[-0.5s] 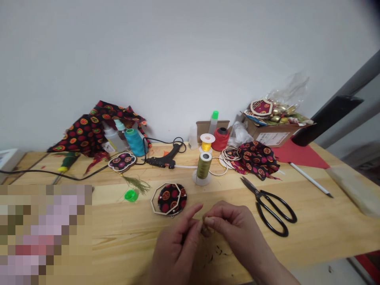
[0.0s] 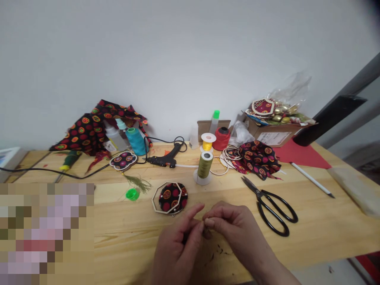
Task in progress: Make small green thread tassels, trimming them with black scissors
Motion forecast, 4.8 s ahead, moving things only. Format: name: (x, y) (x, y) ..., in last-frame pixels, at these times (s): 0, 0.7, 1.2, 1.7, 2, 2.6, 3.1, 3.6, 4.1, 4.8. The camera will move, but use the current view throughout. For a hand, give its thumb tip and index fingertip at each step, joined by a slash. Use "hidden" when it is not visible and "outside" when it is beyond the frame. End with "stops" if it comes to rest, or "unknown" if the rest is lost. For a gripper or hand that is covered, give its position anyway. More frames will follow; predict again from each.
olive green thread bundle (tassel): (205, 225) (207, 226) (211, 218) (212, 212) (209, 214) (204, 225) (196, 215) (194, 201) (181, 197) (182, 201)
left hand: (202, 222)/(205, 204) (205, 224)/(207, 205) (204, 221)/(213, 216) (195, 227)/(206, 226) (188, 200)/(198, 187) (207, 206)/(215, 202) (198, 199)/(207, 202) (195, 198)/(200, 202) (170, 186)/(172, 187) (149, 186)/(147, 196)
right hand: (205, 219)/(205, 230) (204, 217)/(208, 229) (216, 206)/(218, 212) (221, 194)/(223, 202) (212, 195)/(213, 200) (207, 194)/(207, 200) (208, 181)/(195, 180) (193, 202)/(181, 210) (199, 209)/(203, 225) (208, 202)/(211, 212)

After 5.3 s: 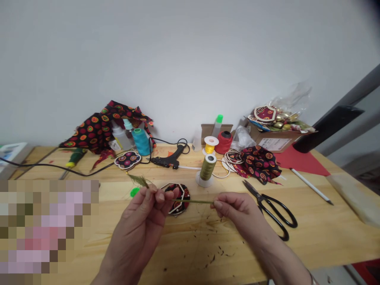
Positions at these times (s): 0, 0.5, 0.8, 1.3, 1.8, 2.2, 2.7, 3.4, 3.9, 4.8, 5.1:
olive green thread bundle (tassel): (187, 200) (206, 221) (208, 225) (210, 221) (206, 220) (199, 215) (200, 217) (200, 219) (202, 223) (202, 226) (200, 226)
black scissors: (270, 207) (270, 207) (270, 207) (270, 207) (270, 207) (270, 207) (267, 208) (245, 249) (240, 254) (237, 254) (235, 255)
left hand: (157, 186)/(157, 195) (100, 201)/(121, 197) (198, 220)/(207, 199) (209, 222)/(220, 218) (198, 228)/(210, 225) (203, 215)/(203, 229) (204, 216)/(207, 224) (201, 217)/(205, 223) (207, 222)/(212, 233) (207, 226)/(215, 232) (205, 225)/(210, 233)
right hand: (213, 202)/(214, 212) (219, 207)/(224, 222) (216, 218)/(218, 234) (221, 219)/(220, 239) (214, 218)/(214, 232) (253, 207)/(246, 200) (282, 221)/(272, 205) (250, 267)/(245, 265) (244, 277)/(236, 279) (251, 280)/outside (249, 281)/outside

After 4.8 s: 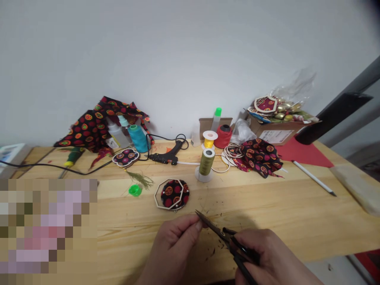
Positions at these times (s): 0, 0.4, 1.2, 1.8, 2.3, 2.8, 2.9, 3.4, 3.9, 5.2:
olive green thread bundle (tassel): (201, 221) (198, 222) (193, 215) (192, 223) (192, 212) (179, 220) (184, 207) (189, 209) (190, 211) (193, 222)
black scissors: (235, 249) (234, 249) (251, 222) (258, 202) (261, 206) stops
left hand: (205, 221)/(214, 226) (203, 221)/(209, 228) (195, 204)/(197, 212) (196, 199)/(197, 207) (194, 195)/(197, 202) (175, 191)/(175, 195) (184, 196)/(187, 203) (192, 207)/(196, 216) (192, 205)/(200, 216) (194, 203)/(204, 212)
right hand: (250, 273)/(236, 278) (248, 274)/(236, 281) (246, 231)/(246, 230) (254, 206)/(247, 199) (197, 221)/(189, 222) (204, 185)/(206, 195) (202, 169)/(203, 178) (253, 49)/(251, 63) (221, 199)/(220, 210) (203, 231)/(197, 230)

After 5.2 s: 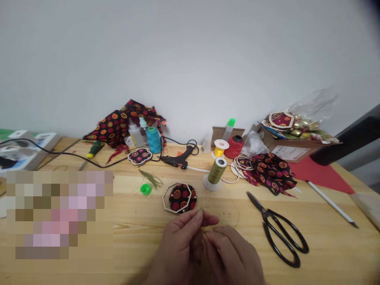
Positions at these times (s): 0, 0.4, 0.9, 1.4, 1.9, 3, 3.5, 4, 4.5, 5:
olive green thread bundle (tassel): (202, 230) (202, 230) (206, 220) (215, 230) (216, 228) (216, 227) (214, 225) (213, 229) stops
left hand: (205, 210)/(213, 221) (207, 210)/(213, 220) (209, 214)/(213, 229) (219, 227)/(214, 250) (220, 226)/(223, 246) (220, 225)/(225, 248) (216, 223)/(221, 243) (216, 223)/(222, 246) (215, 223)/(222, 241) (216, 226)/(222, 248)
right hand: (211, 240)/(205, 239) (210, 242)/(204, 242) (222, 224)/(217, 218) (215, 234)/(209, 224) (214, 225)/(220, 230) (213, 216)/(219, 229) (220, 224)/(217, 228) (216, 225)/(216, 228) (216, 223)/(220, 231) (218, 220)/(220, 230)

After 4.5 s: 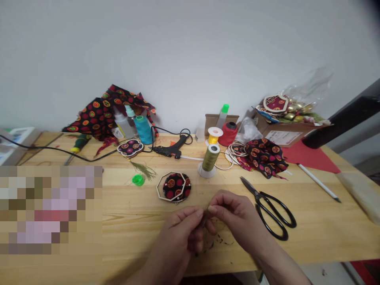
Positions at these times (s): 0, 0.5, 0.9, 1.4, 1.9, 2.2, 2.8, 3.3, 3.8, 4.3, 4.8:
left hand: (207, 208)/(214, 224) (208, 211)/(215, 230) (209, 209)/(214, 232) (209, 209)/(213, 230) (209, 208)/(212, 229) (209, 208)/(211, 222) (207, 208)/(210, 226) (209, 210)/(212, 226) (208, 211)/(211, 230) stops
right hand: (209, 207)/(212, 215) (210, 205)/(212, 214) (210, 202)/(213, 214) (210, 221)/(202, 206) (204, 214)/(204, 208) (203, 219)/(202, 208) (205, 205)/(204, 213) (216, 191)/(207, 201) (205, 207)/(206, 207) (208, 219)/(203, 207) (208, 217)/(203, 209)

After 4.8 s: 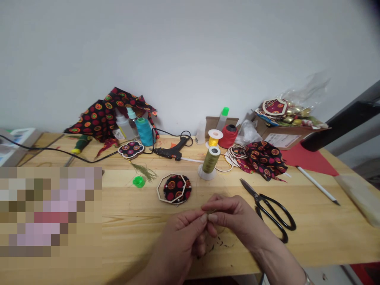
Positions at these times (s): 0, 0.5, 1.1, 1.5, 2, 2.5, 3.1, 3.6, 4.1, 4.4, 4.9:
left hand: (210, 213)/(213, 233) (211, 215)/(216, 234) (210, 215)/(216, 232) (209, 212)/(212, 234) (211, 215)/(215, 236) (207, 210)/(217, 224) (211, 222)/(213, 208) (204, 204)/(206, 211) (204, 209)/(208, 209) (205, 210)/(211, 214) (207, 213)/(212, 215)
right hand: (209, 219)/(204, 210) (208, 214)/(210, 215) (205, 208)/(213, 217) (212, 214)/(204, 207) (208, 216)/(210, 214) (213, 202)/(215, 207) (217, 198)/(219, 203) (220, 201)/(222, 205) (210, 209)/(214, 214) stops

